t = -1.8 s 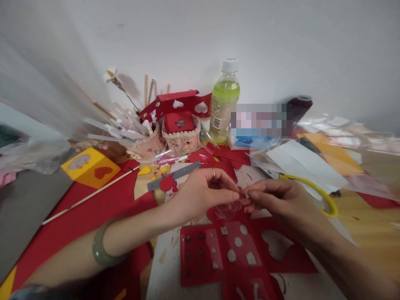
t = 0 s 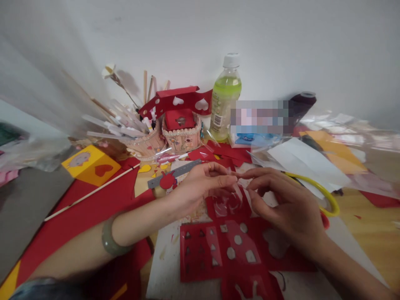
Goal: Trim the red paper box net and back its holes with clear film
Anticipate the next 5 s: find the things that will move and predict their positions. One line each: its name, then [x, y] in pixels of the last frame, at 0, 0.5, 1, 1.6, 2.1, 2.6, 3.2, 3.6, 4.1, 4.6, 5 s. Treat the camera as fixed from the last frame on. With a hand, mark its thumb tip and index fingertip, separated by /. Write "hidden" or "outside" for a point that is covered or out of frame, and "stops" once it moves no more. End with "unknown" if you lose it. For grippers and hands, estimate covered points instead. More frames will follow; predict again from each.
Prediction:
small clear film piece: [230, 188] [221, 166] [228, 180] [229, 168] [229, 165] [219, 171] stops
left hand: [240, 178]/[229, 176] [212, 150]/[216, 154] [230, 169]/[234, 167] [219, 153]/[223, 157] [220, 153]/[221, 161] [204, 175]/[207, 178] [204, 173]/[207, 177] stops
right hand: [251, 190]/[251, 196] [266, 169]/[267, 173] [241, 194]/[234, 180] [253, 175]/[256, 179] [245, 169]/[243, 174] [232, 170]/[234, 179] stops

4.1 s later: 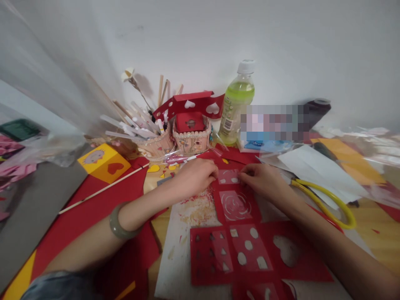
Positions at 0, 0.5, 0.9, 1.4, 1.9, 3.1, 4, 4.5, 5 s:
red paper box net with cut-out holes: [248, 244] [248, 244] [248, 244] [248, 244] [244, 245] [248, 249] [260, 246] stops
small clear film piece: [229, 177] [228, 177] [228, 177] [229, 177] [228, 178] [239, 173] [240, 172] [242, 170] [241, 169]
left hand: [212, 176]/[216, 182] [213, 177]/[216, 182] [214, 176]/[218, 181] [216, 177]/[216, 182] [211, 179]/[219, 185] [239, 180]/[236, 175] [227, 178]/[230, 182] [233, 172]/[229, 181] [235, 181]/[237, 183]
right hand: [241, 174]/[241, 182] [240, 174]/[241, 183] [240, 174]/[241, 182] [239, 173]/[244, 176] [256, 188]/[237, 183] [242, 178]/[240, 180] [258, 173]/[251, 166] [239, 185]/[237, 185] [242, 181]/[239, 183]

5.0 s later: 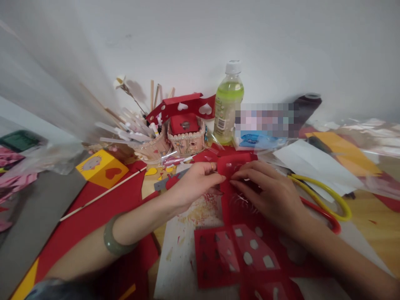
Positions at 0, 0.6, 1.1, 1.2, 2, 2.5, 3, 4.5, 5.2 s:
red paper box net with cut-out holes: [251, 243] [251, 244] [252, 245] [252, 245] [253, 248] [253, 248] [254, 248] [240, 243] [207, 224]
small clear film piece: [234, 167] [234, 168] [234, 168] [234, 168] hidden hidden hidden [236, 172] [266, 232]
left hand: [228, 179]/[229, 181] [227, 178]/[226, 181] [228, 180]/[227, 182] [227, 180]/[227, 183] [225, 180]/[228, 185] [225, 180]/[223, 184] [227, 177]/[227, 179] [224, 174]/[216, 175] [258, 200]/[282, 198]
right hand: [235, 179]/[233, 180] [237, 180]/[233, 180] [236, 180]/[233, 181] [236, 180]/[232, 182] [236, 181]/[232, 184] [237, 179]/[233, 183] [237, 186]/[232, 182] [321, 137]/[314, 135] [321, 137]/[310, 137]

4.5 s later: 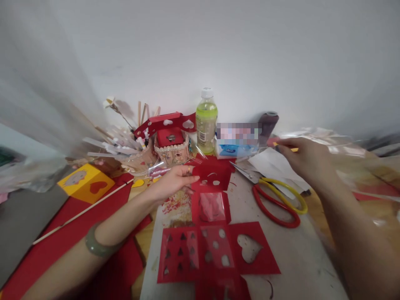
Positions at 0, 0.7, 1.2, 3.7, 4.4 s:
red paper box net with cut-out holes: [216, 239] [185, 222] [195, 230] [192, 223] [192, 223]
small clear film piece: [212, 178] [232, 224] [248, 235] [245, 229] [245, 229]
roll of white double-sided tape: hidden hidden hidden [241, 146] [255, 170]
large clear film sheet: hidden hidden hidden [303, 121] [344, 112]
left hand: [204, 180]/[197, 181] [229, 199]/[248, 197] [244, 208]/[247, 204] [233, 144]/[237, 146] [239, 154]/[244, 156]
right hand: [279, 146]/[275, 144] [277, 146]/[271, 146] [253, 154]/[259, 163] [383, 159]/[342, 146] [392, 132]/[374, 137]

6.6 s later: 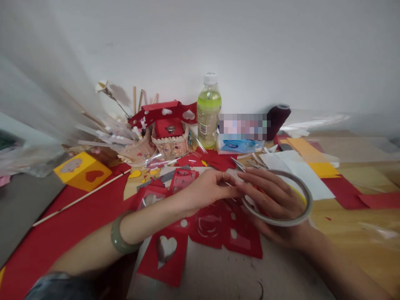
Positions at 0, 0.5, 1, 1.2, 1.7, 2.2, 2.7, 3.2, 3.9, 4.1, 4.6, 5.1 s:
roll of white double-sided tape: [275, 197] [276, 208] [269, 206] [271, 205] [281, 193] [298, 209] [285, 215] [273, 218] [275, 215] [275, 216] stops
left hand: [249, 192]/[244, 192] [242, 187]/[250, 190] [239, 203]/[253, 201] [241, 202]/[252, 202] [243, 191]/[240, 187] [220, 211]/[225, 195] [227, 213]/[225, 212] [223, 217]/[223, 214] [220, 216]/[222, 215] [219, 217]/[222, 217] [217, 217]/[218, 220] [219, 214]/[222, 214]
right hand: [245, 207]/[234, 181] [250, 202]/[234, 180] [245, 204]/[231, 180] [244, 200]/[230, 176] [247, 185]/[247, 184] [253, 198]/[254, 199] [245, 205]/[241, 212] [237, 208]/[236, 214] [236, 206]/[238, 215] [235, 207]/[237, 216] stops

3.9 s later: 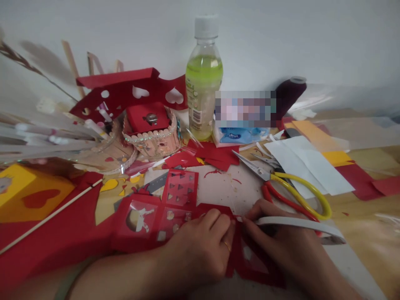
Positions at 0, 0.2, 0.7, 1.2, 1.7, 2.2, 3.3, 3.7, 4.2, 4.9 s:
roll of white double-sided tape: [300, 228] [300, 228] [301, 234] [300, 232] [300, 235] [360, 282] [350, 292] [355, 293] [361, 295] outside
left hand: [228, 233]/[230, 228] [226, 234]/[229, 231] [225, 234]/[225, 236] [227, 232]/[229, 229] [232, 228]/[231, 226] [234, 227]/[233, 224] [235, 229]/[233, 224] [263, 240]/[255, 238] [265, 238]/[257, 239] [263, 236]/[257, 244]
right hand: [247, 216]/[249, 227] [245, 217]/[248, 228] [244, 218]/[249, 229] [245, 220]/[249, 229] [244, 218]/[247, 226] [278, 226]/[277, 229] [281, 226]/[276, 230] [288, 229]/[275, 224] [293, 233]/[277, 227] [331, 269]/[289, 258]

